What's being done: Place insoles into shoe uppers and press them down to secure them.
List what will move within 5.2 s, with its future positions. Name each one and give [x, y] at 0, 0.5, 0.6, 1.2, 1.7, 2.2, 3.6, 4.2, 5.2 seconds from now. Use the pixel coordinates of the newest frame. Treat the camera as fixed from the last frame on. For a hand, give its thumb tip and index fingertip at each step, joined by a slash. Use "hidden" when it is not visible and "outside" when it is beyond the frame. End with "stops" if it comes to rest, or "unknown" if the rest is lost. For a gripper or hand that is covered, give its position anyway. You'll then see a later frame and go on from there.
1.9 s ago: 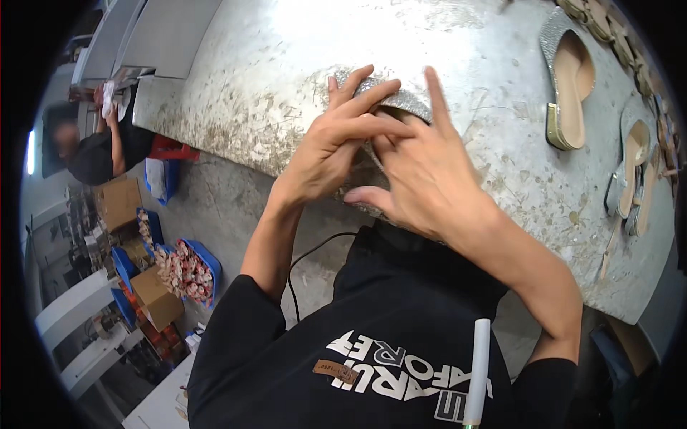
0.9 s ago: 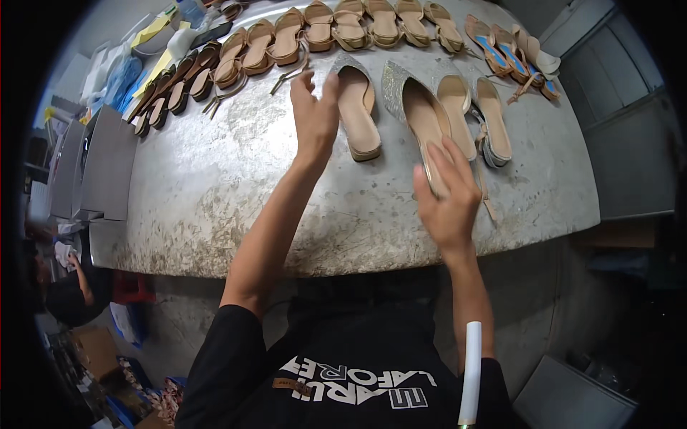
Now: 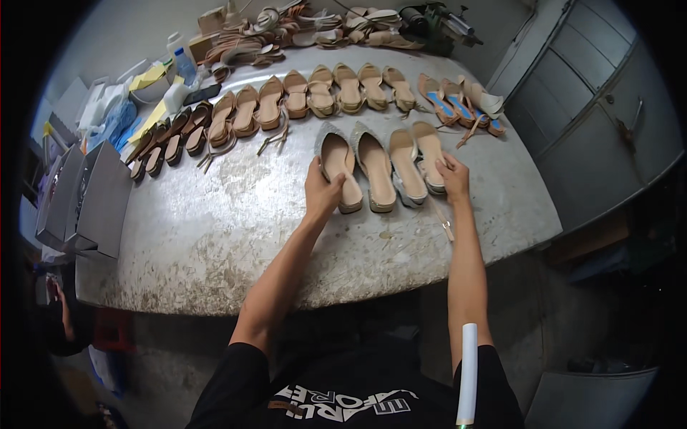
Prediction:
left hand: [338, 173]/[319, 154] [305, 278]/[297, 244] [303, 287]/[293, 253] [303, 292]/[287, 265] [542, 301]/[524, 221] [521, 202]/[505, 167] [618, 331]/[642, 287] [577, 243]/[579, 199] [597, 309]/[626, 237]
right hand: [435, 158]/[439, 152] [477, 313]/[482, 313] [448, 324]/[453, 324] [463, 316]/[468, 314] [567, 234]/[569, 230] [512, 156]/[517, 147] [508, 210]/[512, 204] [502, 210]/[505, 205] [504, 209]/[505, 205]

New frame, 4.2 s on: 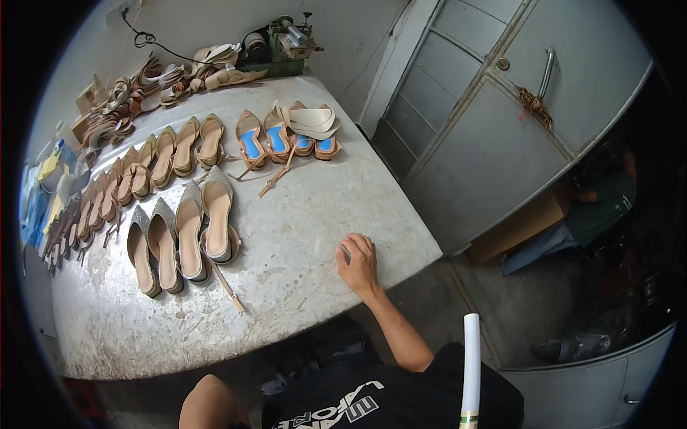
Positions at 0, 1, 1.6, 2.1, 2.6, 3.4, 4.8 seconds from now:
beige insole: hidden hidden hidden hidden hidden [308, 108] [379, 260]
beige insole: hidden hidden hidden hidden hidden [308, 108] [328, 278]
beige insole: hidden hidden hidden hidden hidden [307, 107] [293, 260]
beige insole: hidden hidden hidden hidden hidden [310, 109] [385, 240]
left hand: [224, 387]/[229, 318] outside unknown
right hand: [339, 251]/[343, 244] [349, 246]/[353, 240] [351, 243]/[356, 239] [368, 379]/[358, 348] [358, 269]/[340, 202] [336, 98]/[343, 92] [389, 254]/[400, 233]

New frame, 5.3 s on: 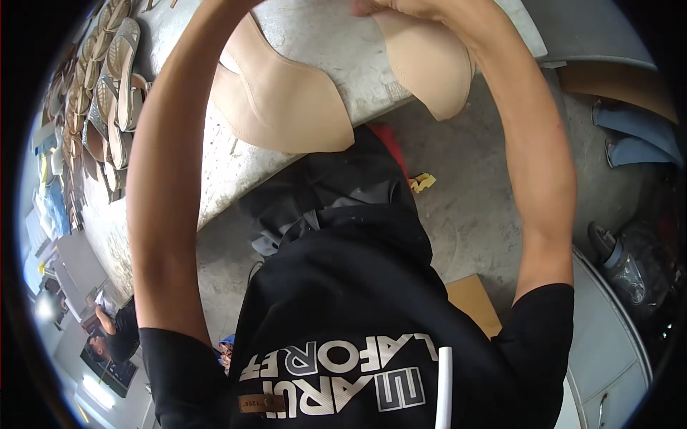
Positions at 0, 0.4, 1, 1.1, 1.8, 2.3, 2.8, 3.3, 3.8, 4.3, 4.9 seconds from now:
rose-gold pointed strap shoe: hidden hidden hidden hidden hidden hidden [96, 113] [197, 96] [211, 161] [193, 188] [197, 187]
beige insole: [419, 54] [590, 231] [244, 265] [286, 227] [470, 18] [475, 19] [476, 9] [471, 7] [480, 10] [485, 13] [218, 242]
left hand: outside outside [161, 306]/[178, 204] [237, 283]/[220, 166] outside unknown
right hand: [361, 5]/outside [621, 220]/[618, 213] [291, 281]/[278, 244] [331, 264]/[330, 200] [484, 14]/outside [495, 12]/outside outside outside outside [496, 1]/outside [296, 256]/[256, 221]

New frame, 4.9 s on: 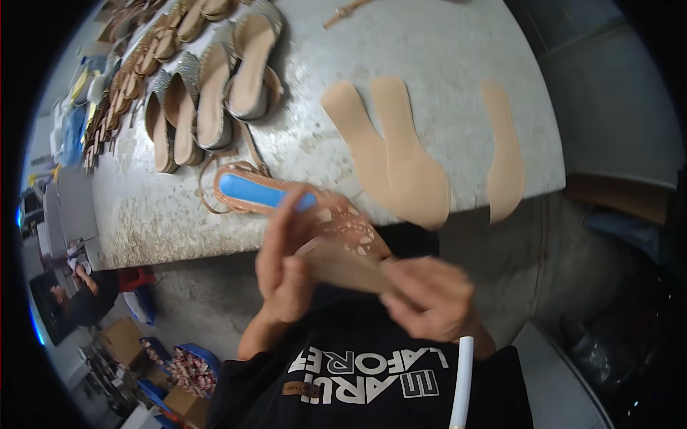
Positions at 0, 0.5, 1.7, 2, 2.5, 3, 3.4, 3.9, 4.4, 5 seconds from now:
rose-gold pointed strap shoe: [301, 206] [301, 206] [301, 206] [309, 212] [300, 229] [331, 232] [324, 221] [328, 215] [293, 199] [259, 196]
beige insole: [354, 270] [537, 226] [410, 267] [390, 245] [307, 200] [291, 205] [294, 203] [307, 210] [266, 222] [271, 243]
left hand: [287, 239]/[299, 184] [414, 222]/[433, 204] [168, 202]/[183, 169] [218, 182]/[255, 154] [191, 186]/[251, 145] [263, 181]/[254, 144] [257, 180]/[257, 152] [275, 192]/[260, 156] [254, 240]/[260, 237] [277, 288]/[258, 277]
right hand: [390, 295]/[388, 263] [535, 219]/[544, 202] [423, 296]/[421, 262] [412, 281]/[400, 237] [336, 222]/[308, 184] [331, 230]/[299, 199] [337, 258]/[323, 219] [336, 274]/[325, 217] [358, 330]/[377, 288] [300, 256]/[274, 236]

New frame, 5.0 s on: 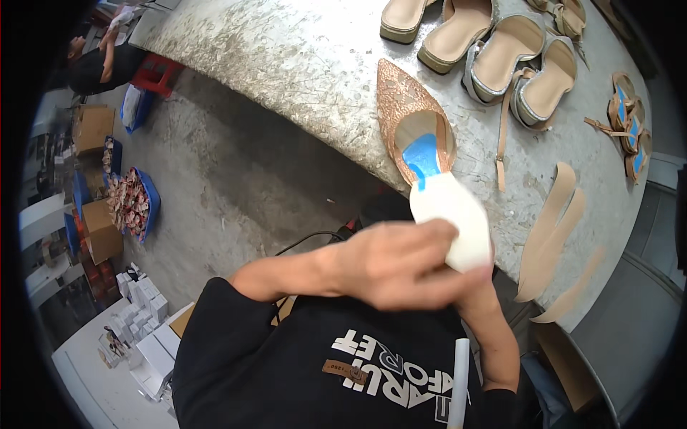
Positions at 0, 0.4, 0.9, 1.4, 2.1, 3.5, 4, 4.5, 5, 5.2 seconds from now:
rose-gold pointed strap shoe: [419, 145] [409, 142] [411, 124] [431, 102] [607, 58] hidden [597, 60] stops
rose-gold pointed strap shoe: [639, 157] [639, 157] [639, 157] [639, 157] [639, 157] [639, 157] [639, 157] [640, 156] [641, 190] [628, 255]
beige insole: [451, 220] [409, 128] [417, 133] [540, 78] [609, 57] hidden [597, 61] stops
beige insole: [558, 242] [558, 242] [558, 242] [558, 242] [558, 242] [499, 304] [546, 344] [560, 349] [571, 352] [560, 361]
left hand: [442, 270]/[472, 263] [373, 100]/[399, 76] [391, 119]/[432, 132] [395, 8]/[415, 12] [551, 124]/[556, 92] [539, 294]/[544, 277] [612, 125]/[620, 100] [635, 167]/[635, 139] [634, 200]/[643, 167] [634, 220]/[619, 264]
right hand: [430, 238]/[433, 205] [416, 230]/[412, 168] [366, 203]/[394, 123] [334, 178]/[368, 64] [593, 57]/[593, 56] [465, 310]/[491, 309] [534, 359]/[541, 329] [547, 362]/[561, 330] [558, 367]/[573, 329] [551, 376]/[566, 339]

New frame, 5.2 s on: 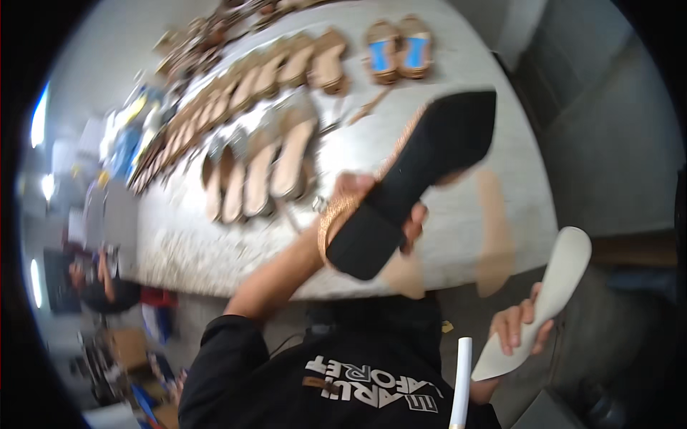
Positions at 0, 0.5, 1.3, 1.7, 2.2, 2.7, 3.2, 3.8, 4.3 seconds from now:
rose-gold pointed strap shoe: [413, 177] [354, 277] [286, 269] [276, 278] [296, 283] [306, 274] [316, 278] [267, 261] [261, 254]
beige insole: [537, 306] [472, 326] [346, 302] [299, 268] [287, 265] [290, 271] [309, 279] [257, 256] [253, 249]
left hand: [354, 166]/[424, 191] [299, 279]/[329, 234] [266, 243]/[291, 219] [241, 237]/[295, 213] [299, 247]/[296, 219] [295, 242]/[298, 222] [295, 257]/[297, 243] [274, 356]/[284, 370] [249, 255]/[207, 227]
right hand: [552, 322]/[535, 275] [487, 343]/[501, 284] [389, 339]/[381, 308] [344, 299]/[332, 269] [343, 299]/[331, 270] [338, 351]/[348, 307] [325, 323]/[330, 293] [310, 317]/[288, 290] [288, 298]/[277, 270]

